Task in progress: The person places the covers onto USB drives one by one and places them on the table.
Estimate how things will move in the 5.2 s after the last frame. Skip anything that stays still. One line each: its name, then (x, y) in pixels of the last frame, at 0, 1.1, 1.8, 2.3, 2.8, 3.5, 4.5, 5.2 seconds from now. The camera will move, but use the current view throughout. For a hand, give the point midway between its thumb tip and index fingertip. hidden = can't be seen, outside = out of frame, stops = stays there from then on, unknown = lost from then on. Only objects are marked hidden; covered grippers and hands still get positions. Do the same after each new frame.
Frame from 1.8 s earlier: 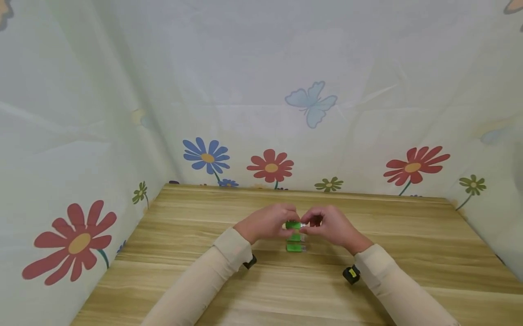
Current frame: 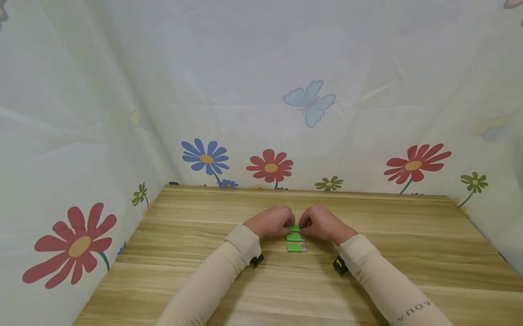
left hand: (295, 228) (291, 220) (284, 209) (280, 213) (278, 215) (272, 214) (274, 217) (280, 222)
right hand: (302, 228) (306, 220) (321, 210) (326, 213) (329, 215) (330, 219) (330, 219) (324, 222)

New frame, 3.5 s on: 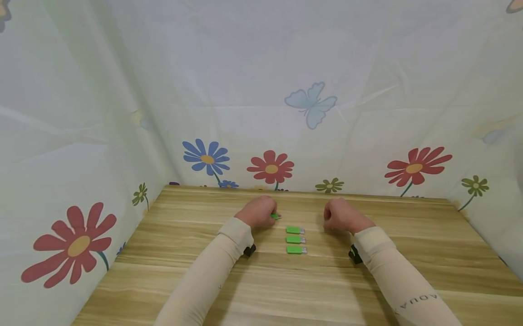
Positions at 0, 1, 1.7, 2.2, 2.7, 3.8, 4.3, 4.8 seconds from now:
green USB drive: (275, 216) (271, 217) (274, 223) (279, 232) (284, 236) (289, 239) stops
clear plastic USB cap: hidden hidden (323, 224) (317, 231) (309, 237) (303, 240) stops
left hand: (272, 215) (274, 218) (280, 223) (285, 232) (289, 237) (295, 240) stops
right hand: (330, 221) (331, 221) (324, 224) (318, 232) (310, 237) (304, 240) stops

